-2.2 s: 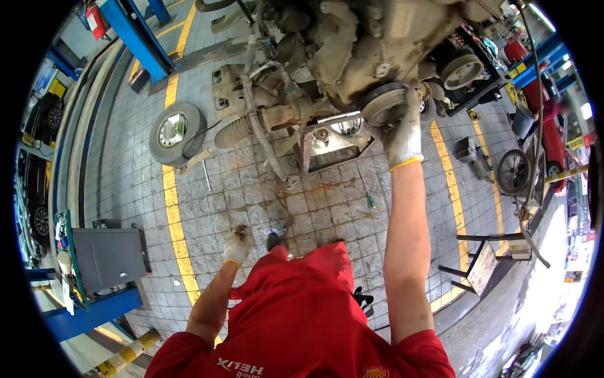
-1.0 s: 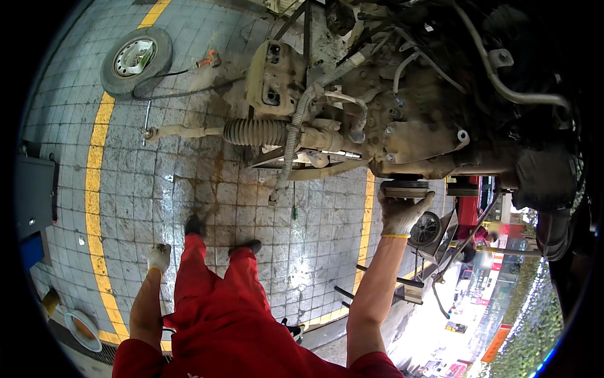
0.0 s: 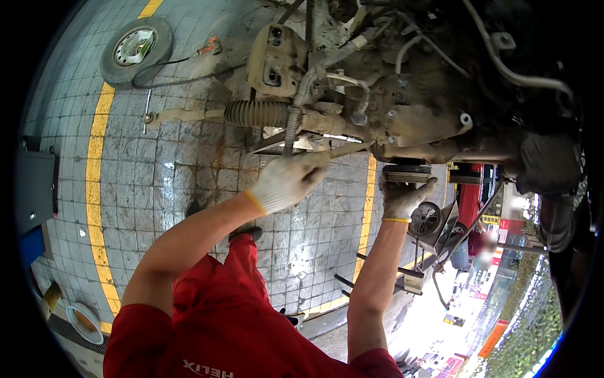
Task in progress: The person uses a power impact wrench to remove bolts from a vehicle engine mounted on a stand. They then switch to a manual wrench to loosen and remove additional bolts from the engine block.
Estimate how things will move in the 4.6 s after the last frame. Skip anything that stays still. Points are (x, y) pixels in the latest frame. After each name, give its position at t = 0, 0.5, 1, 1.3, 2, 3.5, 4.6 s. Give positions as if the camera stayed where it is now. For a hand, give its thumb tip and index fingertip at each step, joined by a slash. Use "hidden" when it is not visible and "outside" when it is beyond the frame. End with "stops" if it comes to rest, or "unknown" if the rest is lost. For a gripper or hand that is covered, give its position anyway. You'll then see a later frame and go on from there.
black cordless impact wrench: hidden hidden hidden hidden hidden (438, 230) (332, 250)
left hand: (324, 173)/(318, 165) (385, 122)/(386, 99) (405, 112)/(407, 97) (447, 133)/(424, 92) (425, 94)/(409, 57) (439, 117)/(423, 88) (293, 245)/(284, 210)
right hand: (437, 182)/(414, 162) (435, 178)/(411, 160) (430, 177)/(408, 160) (429, 171)/(411, 153) (433, 162)/(437, 157) (448, 225)/(436, 221) (307, 262)/(317, 235)

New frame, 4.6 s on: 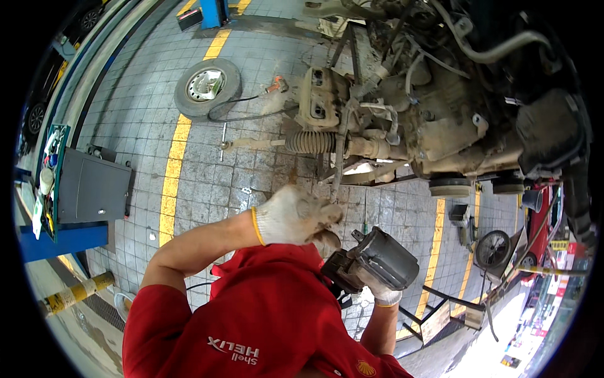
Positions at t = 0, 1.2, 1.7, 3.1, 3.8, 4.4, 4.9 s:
black cordless impact wrench: (376, 262) (348, 259) (318, 296) (323, 327) (306, 354) (313, 349) (316, 343)
left hand: (332, 246)/(327, 216) (353, 65)/(347, 67) (367, 94)/(365, 93) (378, 208)/(380, 201) (383, 178)/(379, 163) (388, 177)/(397, 169) (402, 195)/(396, 189)
right hand: (351, 271)/(363, 246) (334, 256)/(353, 247) (315, 289)/(331, 289) (323, 319)/(341, 320) (305, 347)/(313, 346) (307, 341)/(320, 339) (309, 335)/(323, 333)

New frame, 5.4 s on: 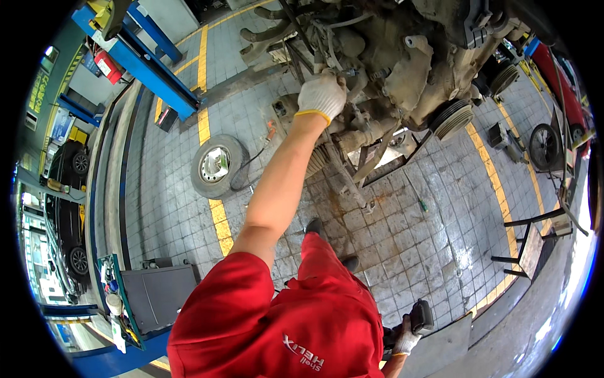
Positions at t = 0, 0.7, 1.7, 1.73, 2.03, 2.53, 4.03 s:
black cordless impact wrench: (415, 322) (417, 322) (409, 316) (410, 317) (411, 318) (407, 314) (406, 314)
wiring harness connector: hidden (343, 73) (331, 89) (333, 88) (337, 86) (344, 88) (355, 80)
left hand: (347, 79)/(330, 83) (349, 78)/(345, 73) (315, 81)/(324, 68) (317, 82)/(326, 68) (322, 84)/(328, 69) (349, 88)/(348, 82) (366, 87)/(359, 77)
right hand: (404, 321)/(416, 313) (405, 321)/(417, 313) (400, 312)/(403, 313) (400, 313)/(403, 313) (397, 317)/(408, 310) (395, 311)/(407, 304) (391, 314)/(404, 305)

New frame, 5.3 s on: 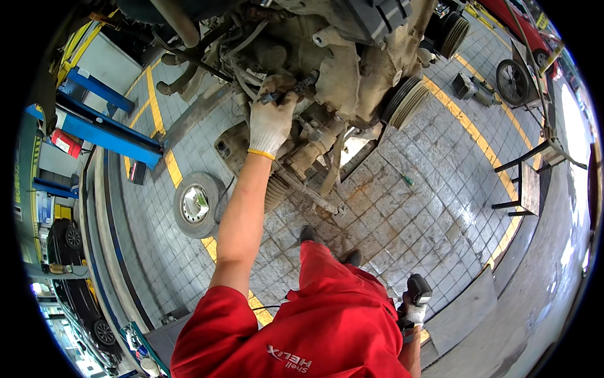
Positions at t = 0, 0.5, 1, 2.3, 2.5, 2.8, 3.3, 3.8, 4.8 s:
black cordless impact wrench: (416, 294) (415, 297) (415, 296) (411, 293) (410, 296) (407, 306) (400, 326) (429, 313) (329, 310)
chrome extension bar with socket: hidden hidden hidden hidden hidden hidden hidden (407, 185) (305, 214)
wiring harness connector: (269, 97) (271, 95) (280, 91) (276, 105) hidden hidden hidden hidden hidden
left hand: (295, 93)/(288, 83) (300, 93)/(294, 83) (305, 92)/(287, 81) (277, 114)/(274, 101) (294, 153)/(258, 127) (383, 224)/(380, 200) (348, 127)/(345, 119) (410, 197)/(409, 179) (293, 137)/(310, 160)
right hand: (404, 297)/(414, 284) (402, 299)/(412, 289) (403, 297)/(410, 288) (400, 295)/(409, 285) (400, 296)/(408, 283) (398, 302)/(407, 294) (392, 321)/(406, 314) (419, 311)/(433, 297) (321, 301)/(339, 273)

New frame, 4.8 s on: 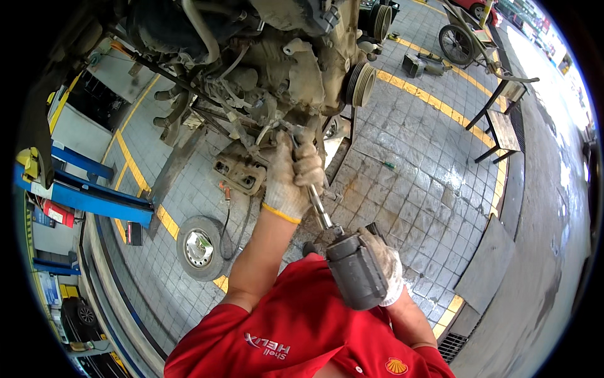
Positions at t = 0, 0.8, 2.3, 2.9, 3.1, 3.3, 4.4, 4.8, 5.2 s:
black cordless impact wrench: (359, 267) (310, 250) (263, 200) (259, 199) (263, 197) (261, 200) (259, 207) (274, 210) (273, 204)
chrome extension bar with socket: (310, 186) (293, 173) (279, 144) (282, 141) (289, 141) (284, 142) (276, 143) (294, 147) (291, 141)
left hand: (281, 132)/(301, 141) (284, 123)/(295, 133) (293, 112)/(297, 125) (299, 113)/(297, 123) (303, 113)/(298, 122) (298, 114)/(297, 124) (296, 100)/(298, 112) (300, 118)/(305, 130) (300, 113)/(305, 124)
right hand: (348, 263)/(354, 230) (300, 249)/(305, 223) (271, 215)/(284, 169) (259, 209)/(280, 165) (256, 208)/(280, 166) (251, 210)/(280, 171) (256, 226)/(278, 175) (264, 228)/(296, 182) (268, 220)/(295, 173)

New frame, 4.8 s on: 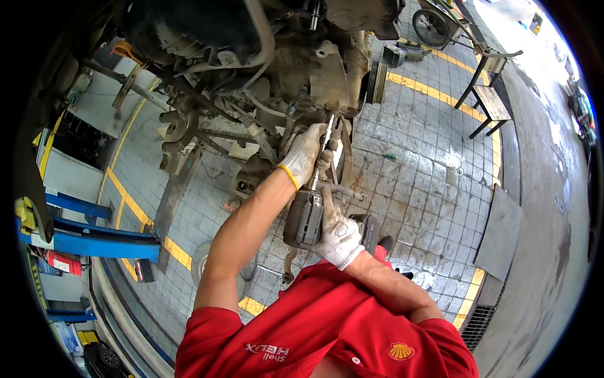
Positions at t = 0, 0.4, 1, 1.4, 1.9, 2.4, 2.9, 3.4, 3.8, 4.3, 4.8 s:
black cordless impact wrench: (311, 221) (310, 215) (308, 217) (306, 218) (303, 220) (311, 219) (308, 217) (299, 214) (304, 215) stops
left hand: (322, 123)/(331, 135) (321, 118)/(328, 128) (329, 122)/(318, 131) (326, 122)/(328, 136) (329, 123)/(319, 132) (325, 115)/(334, 132) (324, 114)/(334, 131) (324, 112)/(329, 130) (324, 113)/(332, 128) (320, 113)/(331, 124) (322, 110)/(332, 120)
right hand: (304, 242)/(328, 188) (306, 233)/(327, 179) (292, 233)/(319, 185) (299, 235)/(323, 181) (296, 232)/(316, 184) (303, 232)/(323, 179) (294, 227)/(317, 181) (289, 228)/(313, 179) (296, 231)/(320, 180) stops

